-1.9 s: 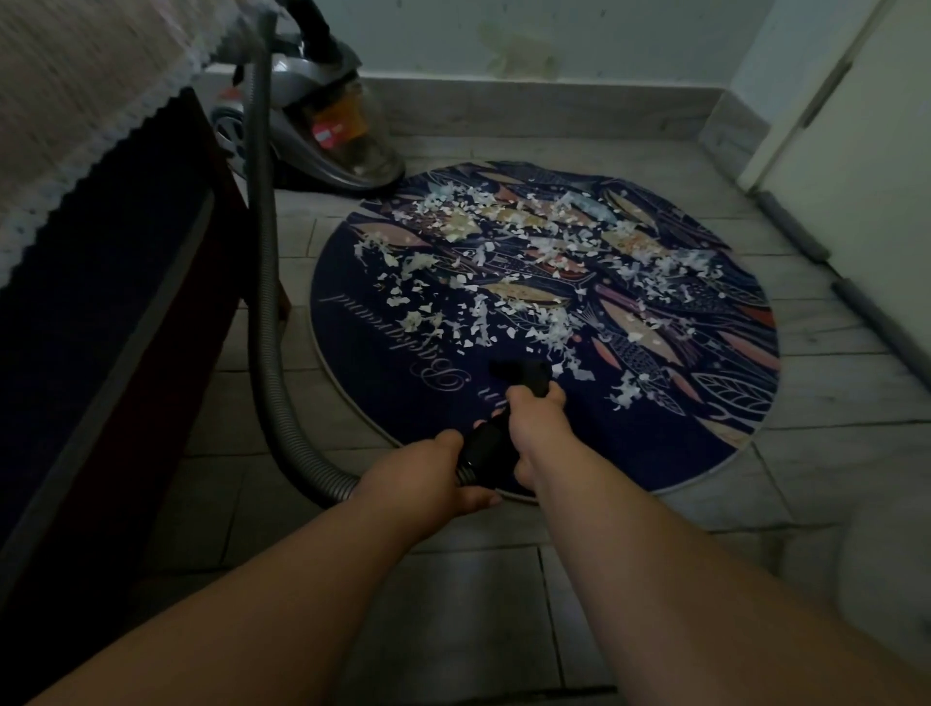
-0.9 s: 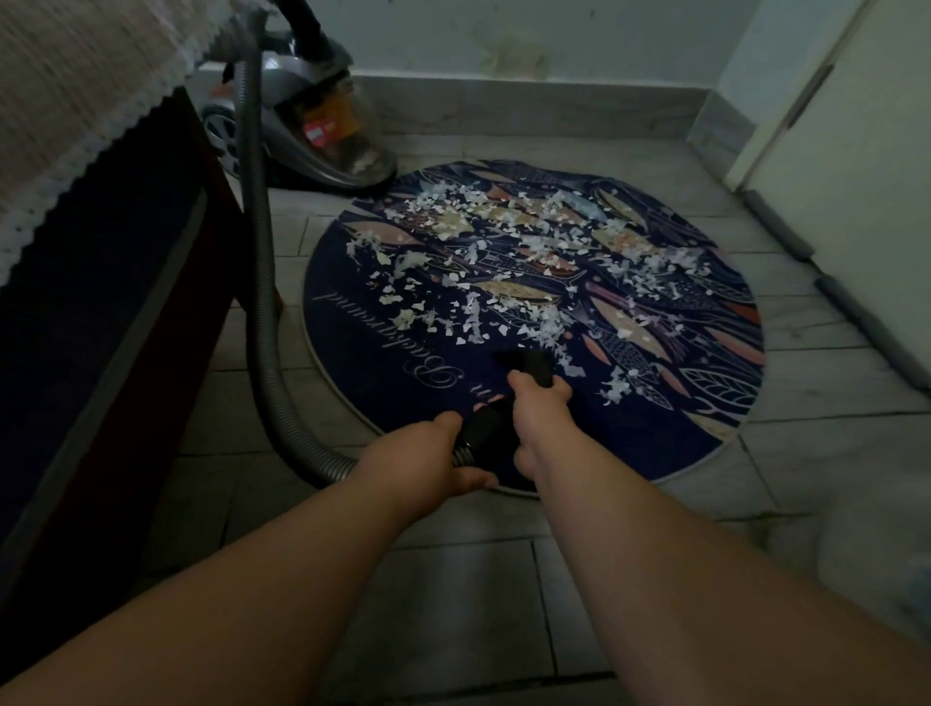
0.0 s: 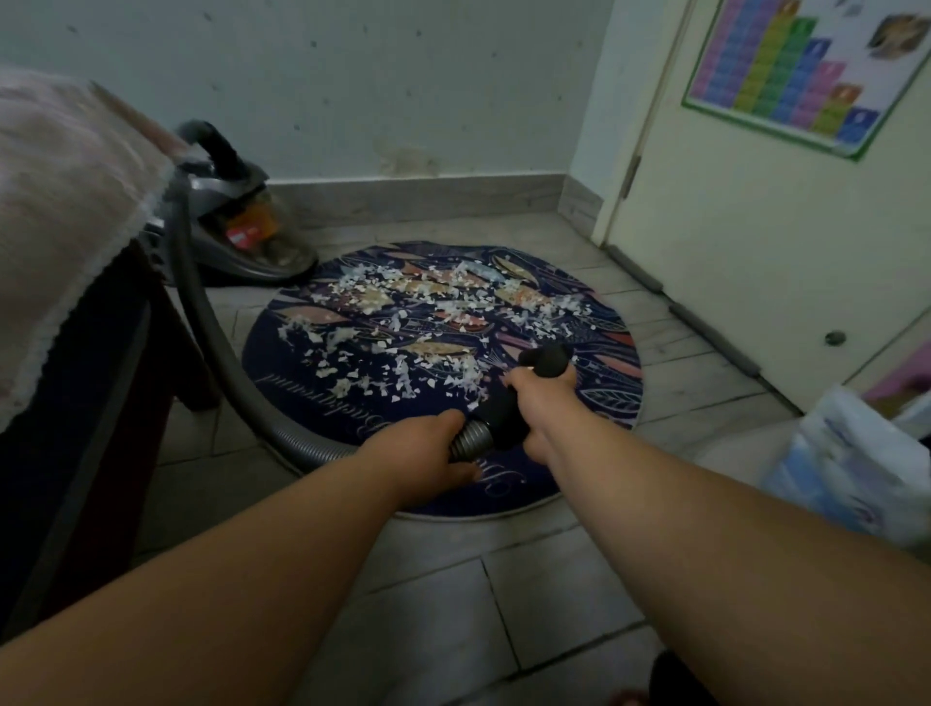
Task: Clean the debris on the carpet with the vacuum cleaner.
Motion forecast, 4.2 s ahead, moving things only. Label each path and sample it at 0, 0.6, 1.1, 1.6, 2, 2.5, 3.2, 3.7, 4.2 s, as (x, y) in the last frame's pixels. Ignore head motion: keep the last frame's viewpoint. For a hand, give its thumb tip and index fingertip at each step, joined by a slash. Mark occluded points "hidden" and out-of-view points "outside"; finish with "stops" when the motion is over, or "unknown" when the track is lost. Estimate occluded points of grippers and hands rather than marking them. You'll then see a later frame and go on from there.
gray vacuum hose with black nozzle: (500, 415) (545, 477) (529, 481) (513, 473) (557, 464) (544, 451) (473, 452) (501, 442) (478, 433)
left hand: (483, 469)/(460, 438) (523, 508)/(513, 470) (513, 510)/(501, 473) (500, 507)/(485, 474) (540, 492)/(523, 464) (529, 482)/(513, 455) (461, 490)/(444, 461) (489, 475)/(487, 412) (465, 460)/(461, 403)
right hand: (506, 376)/(564, 368) (552, 444)/(601, 443) (536, 447)/(584, 442) (518, 440)/(564, 436) (560, 432)/(604, 431) (547, 422)/(589, 415) (474, 420)/(518, 415) (503, 413)/(545, 409) (482, 402)/(524, 396)

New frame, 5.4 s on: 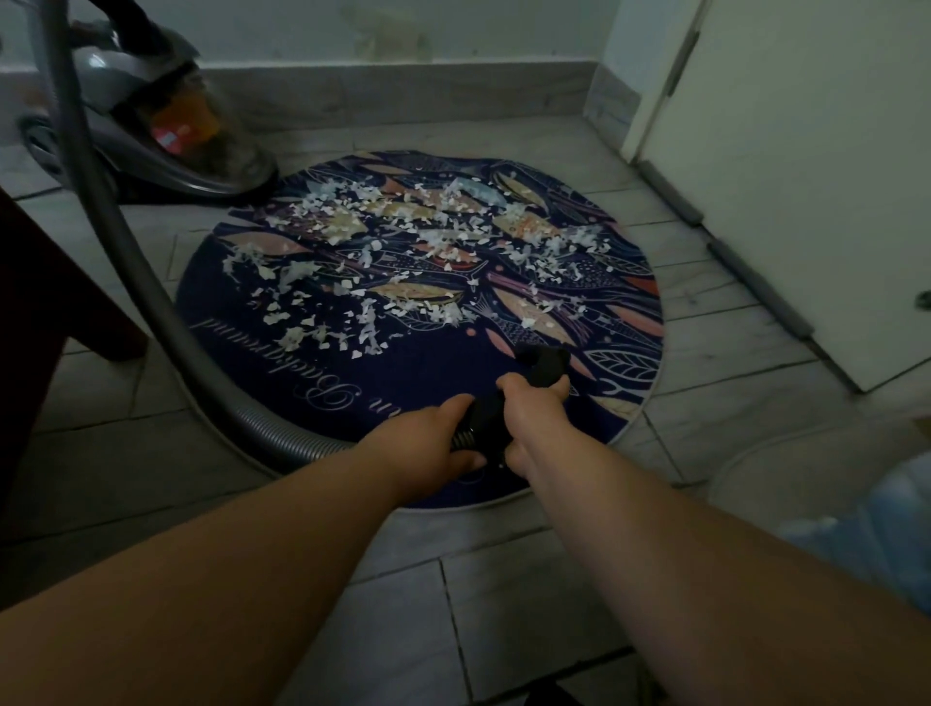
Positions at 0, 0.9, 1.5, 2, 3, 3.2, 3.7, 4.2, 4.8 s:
gray vacuum hose with black nozzle: (487, 421) (513, 386) (416, 377) (421, 362) (387, 362) (395, 358) (412, 325) (437, 347) (455, 361)
left hand: (485, 453)/(476, 388) (506, 418)/(501, 356) (416, 412)/(402, 352) (414, 404)/(397, 339) (364, 410)/(350, 316) (377, 400)/(361, 317) (402, 357)/(387, 286) (427, 381)/(415, 308) (447, 400)/(433, 330)
right hand: (500, 385)/(561, 380) (528, 350)/(582, 343) (434, 333)/(489, 324) (428, 318)/(479, 305) (375, 305)/(447, 291) (391, 313)/(449, 292) (407, 289)/(453, 272) (434, 315)/(484, 294) (451, 325)/(485, 309)

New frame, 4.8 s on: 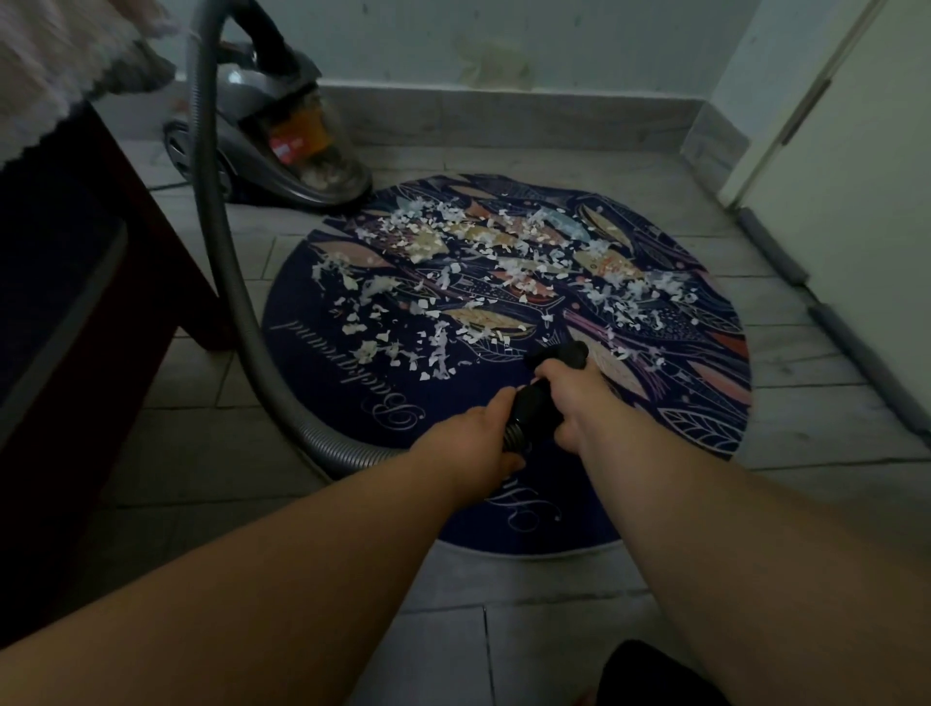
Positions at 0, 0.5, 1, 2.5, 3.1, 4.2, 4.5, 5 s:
gray vacuum hose with black nozzle: (532, 410) (515, 409) (486, 429) (400, 505) (417, 468) (377, 470) (396, 462) (419, 434)
left hand: (524, 456)/(518, 379) (512, 454)/(501, 375) (482, 476)/(472, 392) (387, 576)/(375, 472) (411, 527)/(398, 431) (370, 519)/(358, 433) (392, 510)/(380, 422) (414, 476)/(407, 397)
right hand: (531, 371)/(566, 357) (509, 369)/(552, 351) (480, 385)/(525, 364) (396, 450)/(453, 419) (416, 418)/(474, 388) (366, 418)/(431, 385) (401, 406)/(457, 380) (426, 388)/(479, 361)

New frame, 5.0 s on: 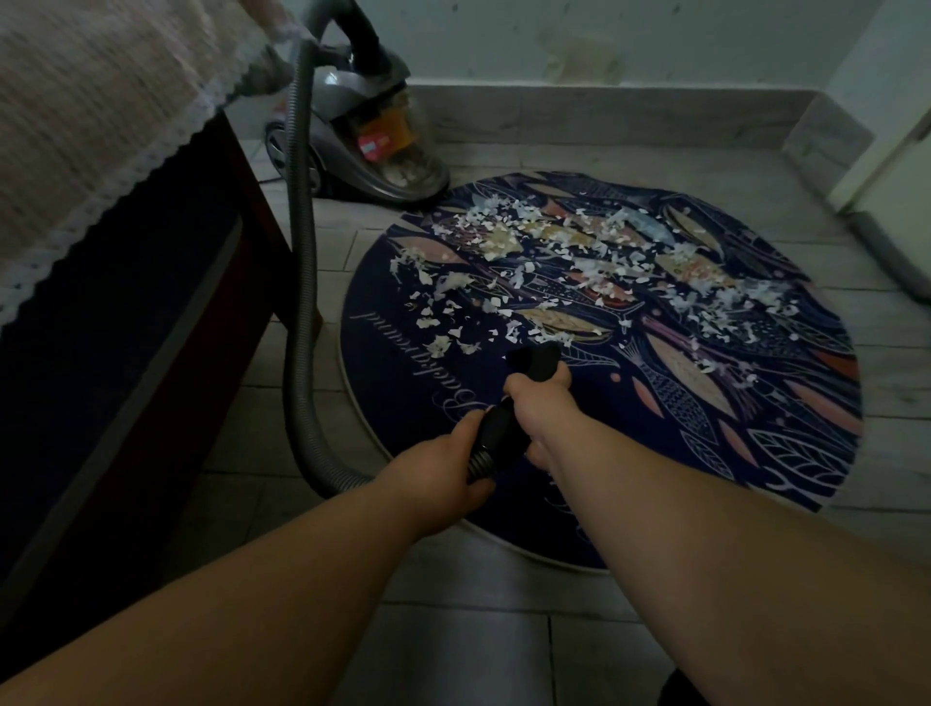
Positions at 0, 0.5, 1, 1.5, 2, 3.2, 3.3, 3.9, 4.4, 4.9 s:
gray vacuum hose with black nozzle: (498, 434) (444, 425) (466, 415) (476, 412) (560, 423) (652, 441) (648, 439) (617, 449) (606, 442) (588, 420)
left hand: (495, 475)/(490, 395) (444, 470)/(432, 393) (467, 456)/(456, 383) (475, 453)/(463, 377) (556, 464)/(559, 387) (651, 483)/(660, 405) (648, 482)/(658, 402) (625, 500)/(620, 418) (614, 484)/(608, 417) (596, 458)/(588, 394)
right hand: (505, 388)/(558, 365) (439, 380)/(487, 350) (465, 370)/(514, 349) (474, 369)/(525, 348) (571, 381)/(625, 373) (672, 395)/(724, 401) (668, 400)/(714, 400) (624, 403)/(679, 393) (614, 398)/(666, 388) (593, 375)/(646, 362)

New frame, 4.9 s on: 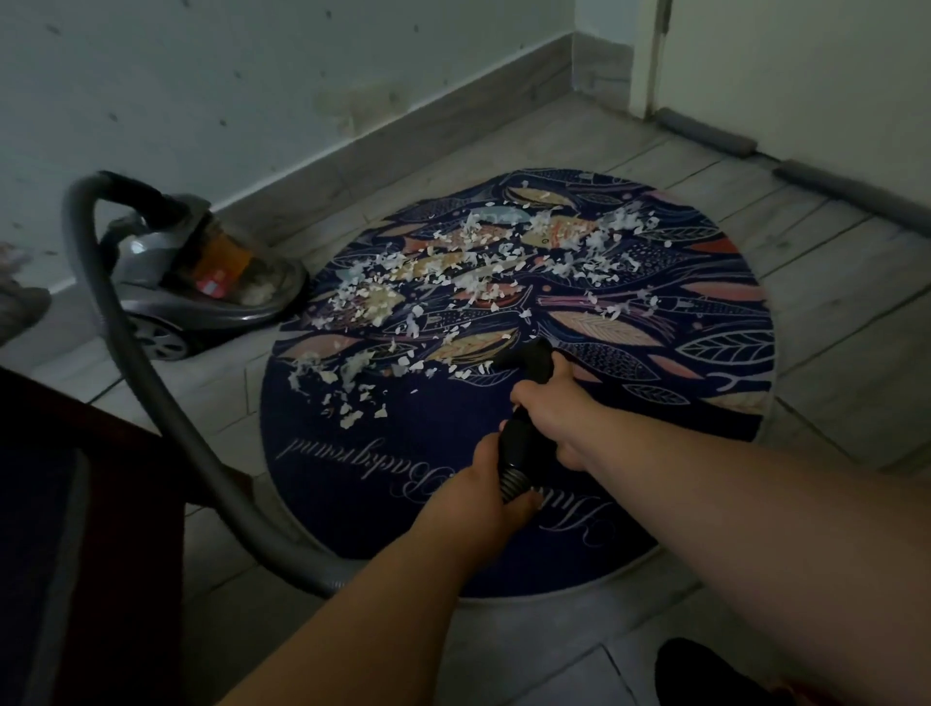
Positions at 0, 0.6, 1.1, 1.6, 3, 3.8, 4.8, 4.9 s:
gray vacuum hose with black nozzle: (522, 445) (503, 438) (488, 440) (546, 424) (673, 382) (609, 390) (667, 361) (663, 355)
left hand: (540, 488)/(504, 425) (519, 483)/(486, 422) (503, 484)/(469, 421) (560, 468)/(529, 402) (683, 425)/(653, 354) (623, 438)/(595, 369) (675, 403)/(650, 339) (672, 397)/(646, 332)
right hand: (505, 398)/(549, 353) (490, 392)/(538, 351) (475, 397)/(517, 361) (530, 376)/(573, 344) (670, 334)/(726, 300) (608, 340)/(649, 301) (667, 313)/(718, 274) (666, 308)/(716, 272)

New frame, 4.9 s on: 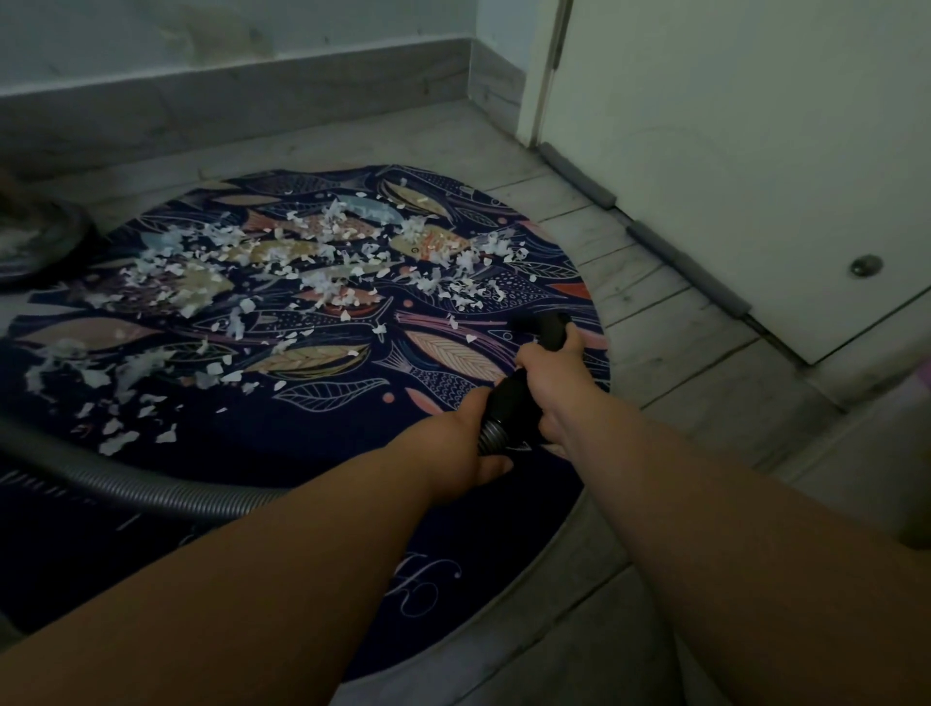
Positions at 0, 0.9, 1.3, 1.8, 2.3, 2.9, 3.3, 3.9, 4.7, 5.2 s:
gray vacuum hose with black nozzle: (509, 408) (468, 386) (500, 399) (484, 421) (450, 407) (406, 410) (385, 422) (341, 447) (324, 450) (294, 439)
left hand: (510, 461)/(495, 382) (473, 436)/(452, 369) (504, 454)/(481, 386) (490, 482)/(462, 401) (455, 462)/(428, 388) (416, 463)/(376, 389) (393, 479)/(355, 405) (348, 516)/(309, 441) (331, 514)/(301, 438) (300, 494)/(258, 432)
right hand: (519, 356)/(569, 324) (471, 332)/(512, 297) (496, 345)/(541, 306) (480, 366)/(524, 325) (450, 352)/(497, 313) (392, 356)/(436, 307) (371, 365)/(414, 316) (321, 390)/(371, 333) (319, 388)/(374, 337) (282, 387)/(320, 335)

